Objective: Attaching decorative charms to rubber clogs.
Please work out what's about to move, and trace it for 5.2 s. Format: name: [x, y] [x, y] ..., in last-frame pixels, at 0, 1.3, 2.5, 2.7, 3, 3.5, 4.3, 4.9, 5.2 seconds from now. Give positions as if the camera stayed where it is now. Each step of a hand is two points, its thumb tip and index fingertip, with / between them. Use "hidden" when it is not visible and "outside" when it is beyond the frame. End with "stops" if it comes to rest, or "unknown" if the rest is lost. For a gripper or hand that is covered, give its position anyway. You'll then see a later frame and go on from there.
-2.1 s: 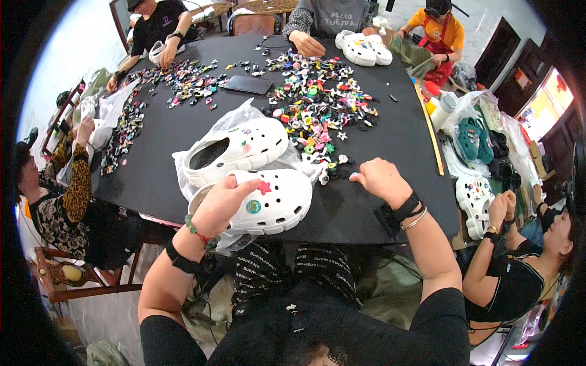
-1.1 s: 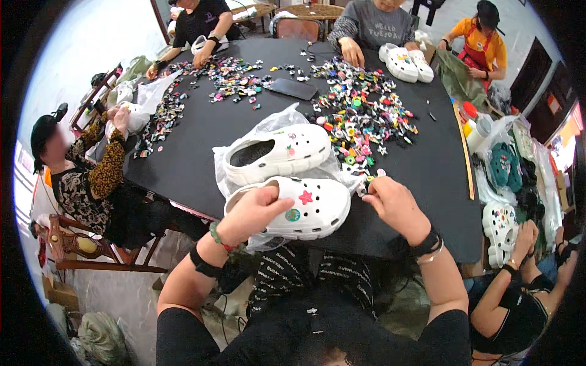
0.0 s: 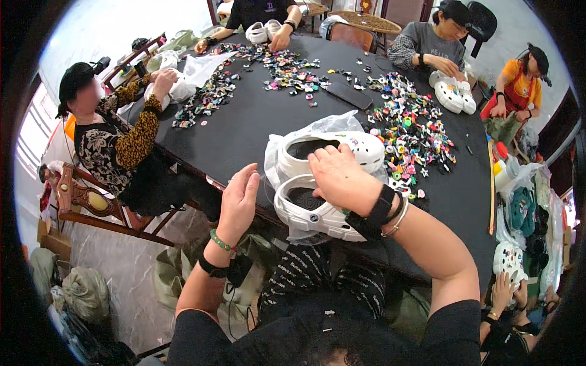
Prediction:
pair of white clogs: [328, 186] [539, 241] [493, 245] [491, 244] [493, 248] [493, 248] [493, 248] [493, 248] hidden
clear plastic bag: [307, 156] [422, 151] [477, 234] [482, 232] [482, 232] [482, 232] [482, 232] [482, 232] hidden
left hand: [257, 177]/[255, 166] [375, 76]/[381, 70] [461, 199]/[455, 198] [458, 198]/[456, 193] [428, 208]/[431, 203] [227, 197]/[229, 194] [242, 274]/[236, 268] [270, 296]/[270, 296] [250, 293]/[245, 293]
right hand: [318, 191]/[316, 164] [538, 259]/[548, 244] [495, 240]/[494, 237] [493, 243]/[493, 236] [496, 242]/[502, 228] [374, 246]/[380, 232] [361, 226]/[365, 223] [375, 227]/[378, 226] [385, 228]/[389, 227]

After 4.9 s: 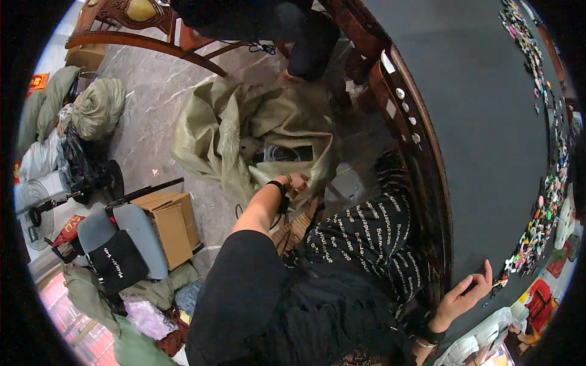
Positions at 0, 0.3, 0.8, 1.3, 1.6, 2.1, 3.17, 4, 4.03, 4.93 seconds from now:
pair of light blue clogs: [284, 154] [284, 154] [284, 154] [295, 153] [294, 155] [293, 159] [271, 155] [513, 158] [526, 182] [534, 282]
clear plastic bag with barcode: [284, 154] [284, 154] [284, 154] [294, 153] [292, 155] [291, 159] [268, 156] [463, 89] [486, 110] [523, 243]
left hand: [302, 192]/[302, 190] [284, 175]/[278, 170] [287, 148]/[274, 144] [288, 162]/[272, 160] [286, 154]/[271, 153] [289, 155]/[275, 149] [243, 156]/[227, 150] [176, 152]/[247, 95] [217, 149]/[291, 96] [470, 220]/[470, 209]
right hand: [472, 277]/[473, 277] [474, 285]/[476, 285] [479, 296]/[481, 293] [476, 297]/[481, 292] [475, 299]/[481, 294] [476, 296]/[480, 294] [472, 267]/[474, 264] [462, 268]/[471, 266] [461, 269]/[471, 268] [480, 281]/[492, 276]

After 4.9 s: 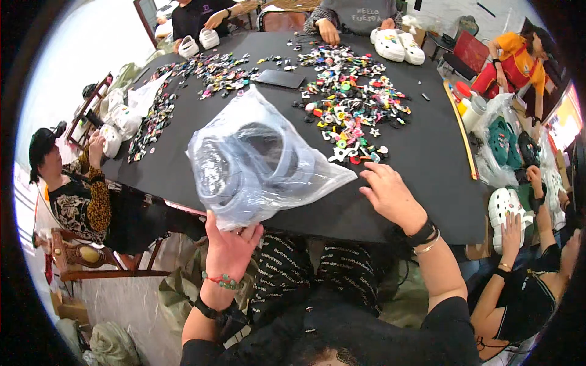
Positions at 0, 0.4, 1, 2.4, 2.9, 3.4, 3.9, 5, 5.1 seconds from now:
pair of light blue clogs: [252, 157] [245, 163] [245, 163] [245, 163] [245, 163] [245, 163] [235, 156] hidden hidden
clear plastic bag with barcode: [259, 160] [258, 170] [255, 173] [262, 177] [262, 170] [249, 163] [244, 163] [319, 140] [321, 139]
left hand: [211, 211]/[232, 202] [213, 238]/[239, 244] [238, 249]/[253, 253] [234, 246]/[218, 230] [263, 227]/[262, 223] [232, 190]/[226, 191] [235, 186]/[229, 188] [203, 178]/[241, 156] [205, 173]/[239, 154]
right hand: [361, 191]/[363, 174] [346, 184]/[353, 179] [267, 235]/[268, 249] [312, 240]/[305, 242] [304, 241]/[296, 222] [280, 203]/[266, 178] [257, 202]/[251, 190] [359, 164]/[336, 122] [363, 167]/[341, 127]

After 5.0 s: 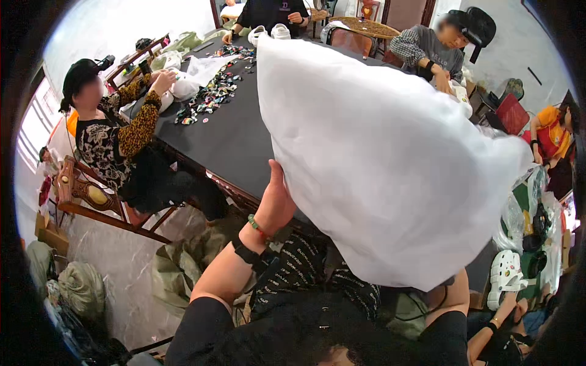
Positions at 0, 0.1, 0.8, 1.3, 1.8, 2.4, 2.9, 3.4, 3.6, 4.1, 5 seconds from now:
pair of light blue clogs: hidden hidden hidden [373, 202] [423, 234] [450, 222] [451, 193] [339, 136] [320, 179] [336, 183] [325, 173]
clear plastic bag with barcode: [385, 160] [386, 160] [374, 180] [349, 203] [312, 165] [280, 141] [257, 131] [267, 169] [267, 166] [280, 163] [276, 157]
left hand: [268, 161]/[303, 154] [271, 157]/[301, 152] [246, 120]/[271, 109] [249, 115]/[252, 111] [226, 114]/[236, 117] [203, 129]/[213, 129] [195, 154]/[186, 145] [290, 236]/[299, 223] [276, 237]/[280, 226] [278, 235]/[288, 220] [308, 232]/[297, 191]
right hand: [426, 186]/[409, 149] [427, 189]/[410, 155] [435, 211]/[417, 189] [417, 238]/[412, 221] [471, 200]/[457, 190] [502, 192]/[494, 181] [496, 167]/[490, 155] [368, 160]/[374, 149] [334, 213]/[336, 202] [354, 201]/[350, 196] [343, 210]/[333, 181]

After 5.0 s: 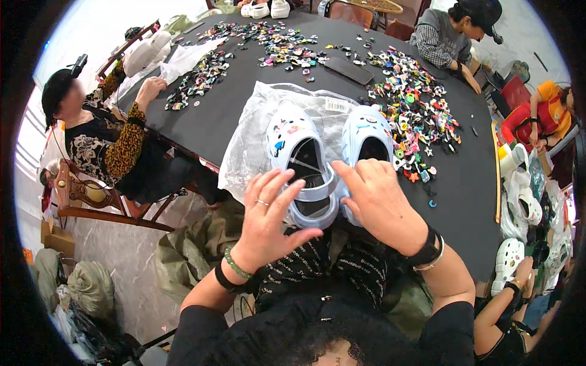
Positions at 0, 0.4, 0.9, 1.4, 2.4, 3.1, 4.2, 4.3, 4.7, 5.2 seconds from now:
pair of light blue clogs: [330, 160] [331, 161] [337, 159] [337, 158] [335, 158] [342, 159] [335, 154] [334, 154] [332, 156] [331, 158]
left hand: [312, 225]/[299, 182] [328, 233]/[328, 192] [274, 213]/[277, 200] [260, 192]/[264, 182] [247, 173]/[275, 160] [288, 117]/[301, 127] [331, 131]/[334, 126] [333, 132]/[336, 127] [339, 137]/[340, 130] [343, 144]/[346, 133]
right hand: [350, 200]/[339, 169] [373, 213]/[349, 181] [314, 228]/[300, 204] [309, 229]/[301, 193] [380, 162]/[382, 147] [414, 108]/[417, 97] [350, 138]/[359, 124] [351, 140]/[360, 125] [349, 141]/[357, 126] [349, 147]/[352, 139]

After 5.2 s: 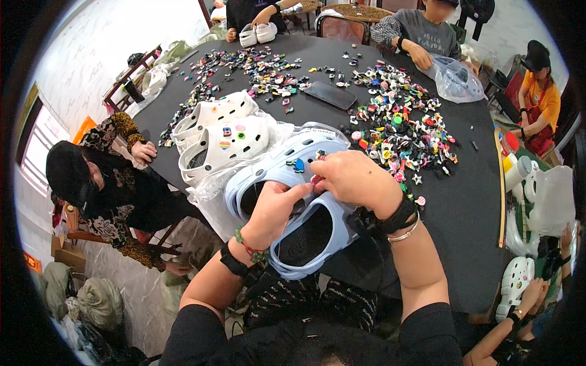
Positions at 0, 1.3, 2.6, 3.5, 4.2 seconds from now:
pair of light blue clogs: [298, 201] [307, 196] [297, 203] [497, 221] hidden
clear plastic bag with barcode: [229, 197] [229, 197] [227, 216] [249, 243] [521, 168]
left hand: [310, 185]/[316, 172] [311, 213]/[298, 198] [216, 206]/[197, 199] [205, 238]/[210, 201] [488, 148]/[488, 136]
right hand: [320, 186]/[323, 178] [355, 169]/[357, 147] [322, 192]/[323, 191] [534, 261]/[542, 230] unknown

